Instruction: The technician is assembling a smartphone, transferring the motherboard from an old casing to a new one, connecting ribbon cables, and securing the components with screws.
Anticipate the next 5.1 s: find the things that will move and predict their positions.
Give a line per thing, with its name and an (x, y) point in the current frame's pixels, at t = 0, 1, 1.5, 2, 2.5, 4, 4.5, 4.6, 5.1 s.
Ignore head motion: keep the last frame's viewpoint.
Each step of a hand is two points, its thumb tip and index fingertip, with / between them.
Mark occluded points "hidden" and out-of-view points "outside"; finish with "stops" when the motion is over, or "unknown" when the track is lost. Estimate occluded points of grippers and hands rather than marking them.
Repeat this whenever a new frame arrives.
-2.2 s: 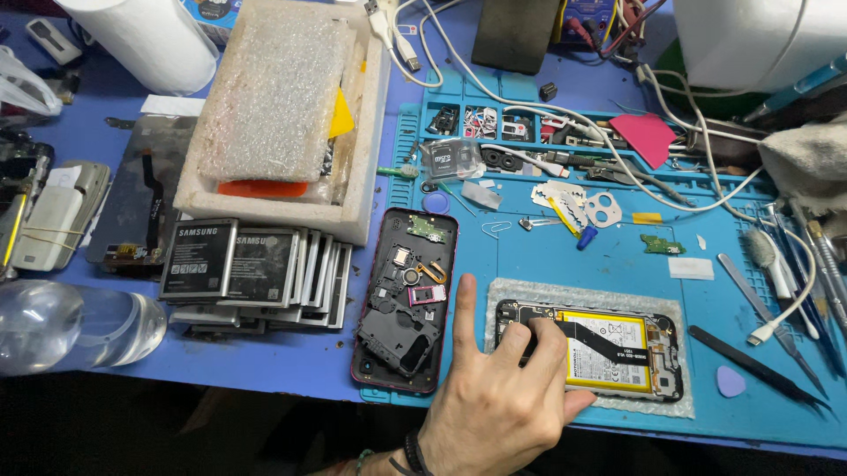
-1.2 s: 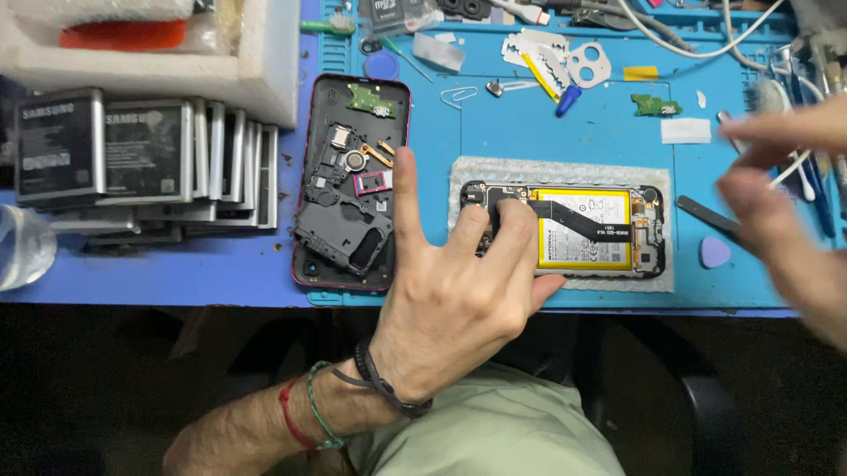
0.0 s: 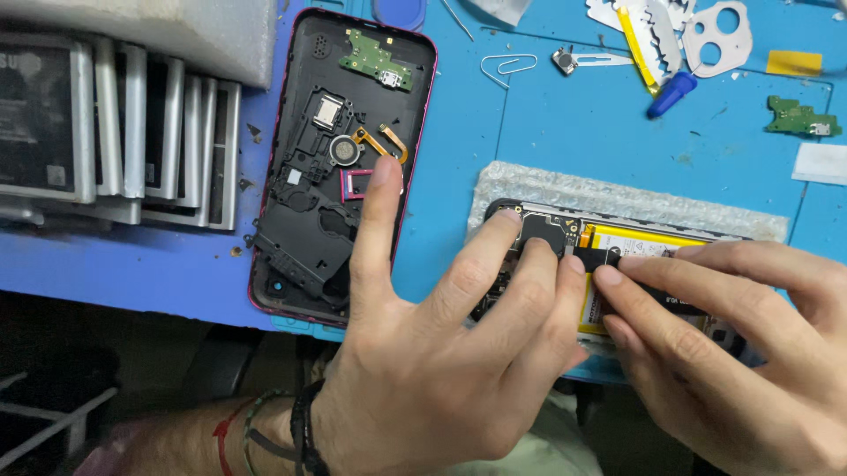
black ribbon cable: (602, 259) (598, 254) (714, 305) (656, 279) (656, 281) (641, 274) (637, 271) (638, 272) (633, 267)
left hand: (590, 316)/(568, 260) (609, 304)/(569, 248) (637, 339)/(571, 261) (639, 353)/(574, 270) (630, 350)/(573, 267) (610, 383)/(591, 257) (592, 350)/(585, 262) (592, 339)/(571, 274) (630, 401)/(568, 249)
right hand: (631, 307)/(605, 281) (626, 307)/(603, 273) (636, 312)/(590, 241) (636, 315)/(580, 254) (647, 297)/(580, 260) (690, 321)/(683, 284) (692, 311)/(678, 282) (696, 309)/(674, 283) (694, 306)/(671, 280)

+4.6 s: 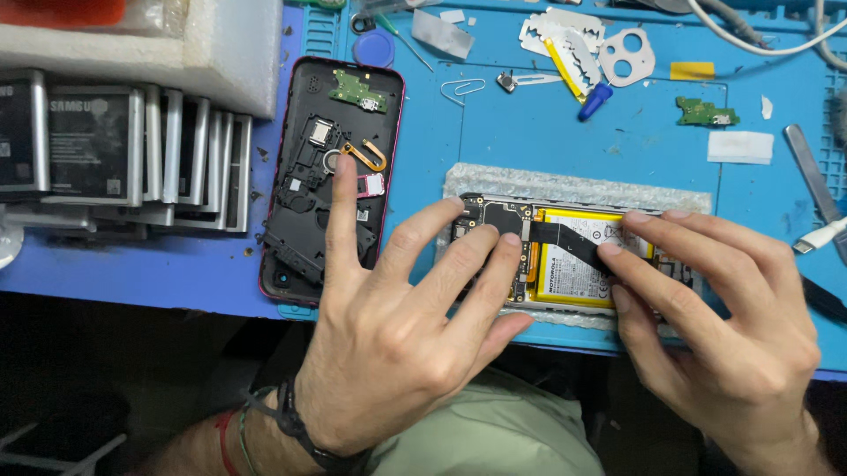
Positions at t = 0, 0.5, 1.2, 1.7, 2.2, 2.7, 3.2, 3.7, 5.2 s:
black ribbon cable: (578, 246) (576, 241) (578, 248) (598, 259) (590, 257) stops
left hand: (537, 297)/(509, 241) (582, 356)/(511, 227) (573, 357)/(515, 232) (598, 395)/(529, 230) (589, 380)/(526, 242) (571, 358)/(525, 239) (566, 355)/(524, 244) (568, 355)/(524, 245) (576, 382)/(532, 234)
right hand: (629, 272)/(607, 251) (630, 271)/(608, 252) (625, 276)/(608, 253) (628, 297)/(619, 254) (623, 298)/(612, 250) (625, 293)/(613, 250) (625, 296)/(613, 252) stops

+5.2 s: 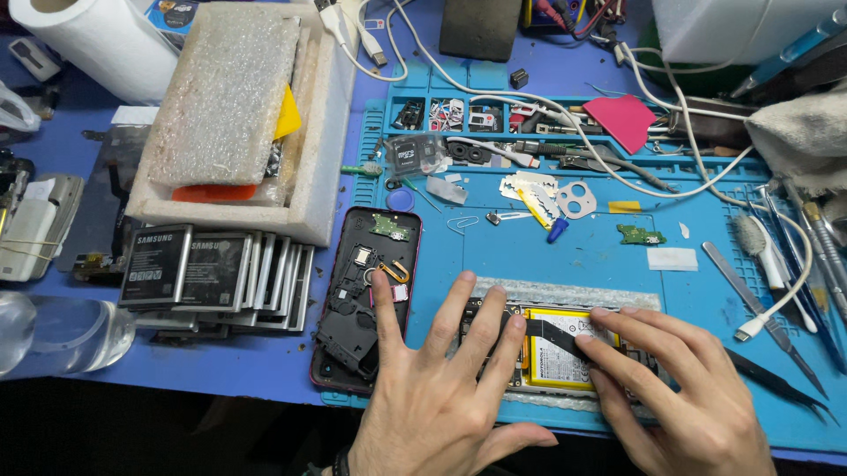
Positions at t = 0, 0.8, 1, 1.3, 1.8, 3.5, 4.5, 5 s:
left hand: (566, 444)/(518, 320) (540, 436)/(522, 302) (544, 380)/(494, 312) (569, 401)/(512, 314) (559, 454)/(514, 314) (526, 373)/(491, 327) (574, 440)/(526, 322) (541, 471)/(536, 475)
right hand: (600, 374)/(585, 334) (599, 360)/(583, 341) (604, 354)/(587, 338) (603, 356)/(588, 336) (606, 354)/(591, 333) (753, 399)/(746, 352) (712, 374)/(708, 349) (718, 368)/(710, 330)

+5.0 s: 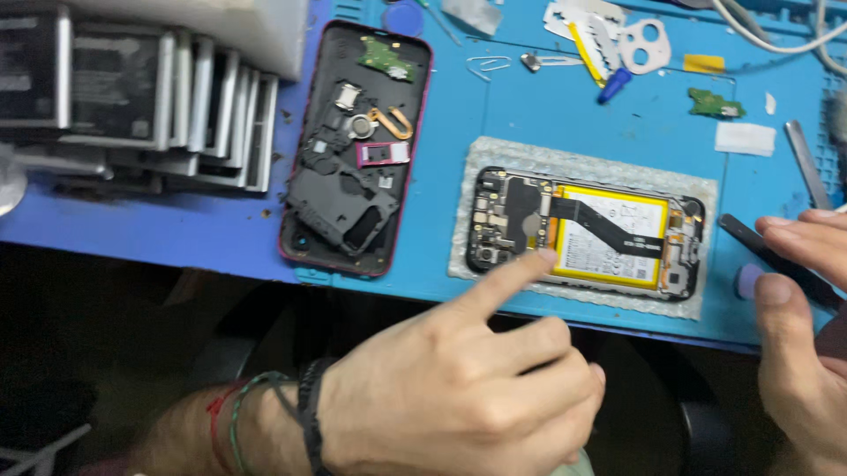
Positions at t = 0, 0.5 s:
left hand: (584, 379)/(566, 380) (336, 48)/(337, 112)

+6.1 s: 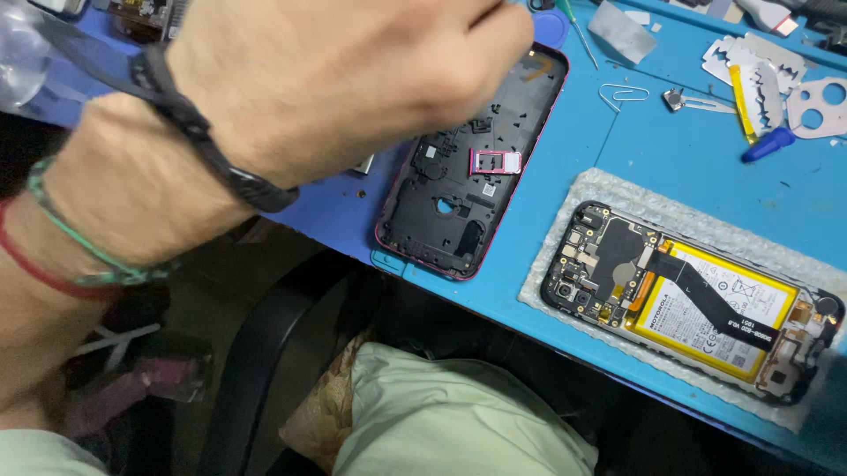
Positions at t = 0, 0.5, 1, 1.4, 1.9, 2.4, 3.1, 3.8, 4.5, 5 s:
small green charging port circuit board: hidden hidden outside outside outside (828, 342) (792, 301) (761, 296) (789, 299) (802, 313)
tiny black rubber cap: hidden hidden hidden (646, 258) (830, 253) (802, 254) (801, 267) (802, 281) (811, 282) (823, 309)
left hand: (468, 37)/(439, 83) (446, 79)/(439, 146) (456, 96)/(454, 122) (626, 245)/(618, 278) (810, 265)/(808, 210) (766, 259)/(804, 234) (772, 259)/(798, 256) (784, 276)/(797, 275) (795, 275)/(800, 277) (801, 294)/(825, 295)

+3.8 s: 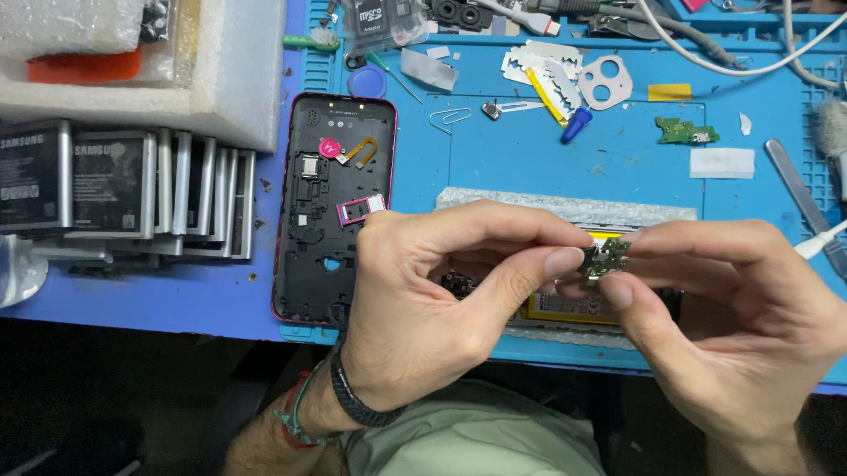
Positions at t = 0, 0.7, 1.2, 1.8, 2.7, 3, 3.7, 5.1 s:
tiny black rubber cap: (586, 253) (589, 253) (604, 272) hidden hidden hidden hidden hidden
left hand: (573, 253)/(582, 249) (577, 250)/(582, 251) (588, 264)/(601, 261) (593, 267)/(605, 254) (601, 277)/(598, 258) (579, 266)/(603, 245) (596, 281)/(607, 259) (605, 285)/(594, 265)
right hand: (608, 278)/(651, 242) (604, 280)/(648, 239) (614, 282)/(640, 244) (618, 283)/(646, 257) (619, 275)/(642, 261) (621, 272)/(647, 249) (613, 286)/(657, 257) (606, 278)/(643, 258)

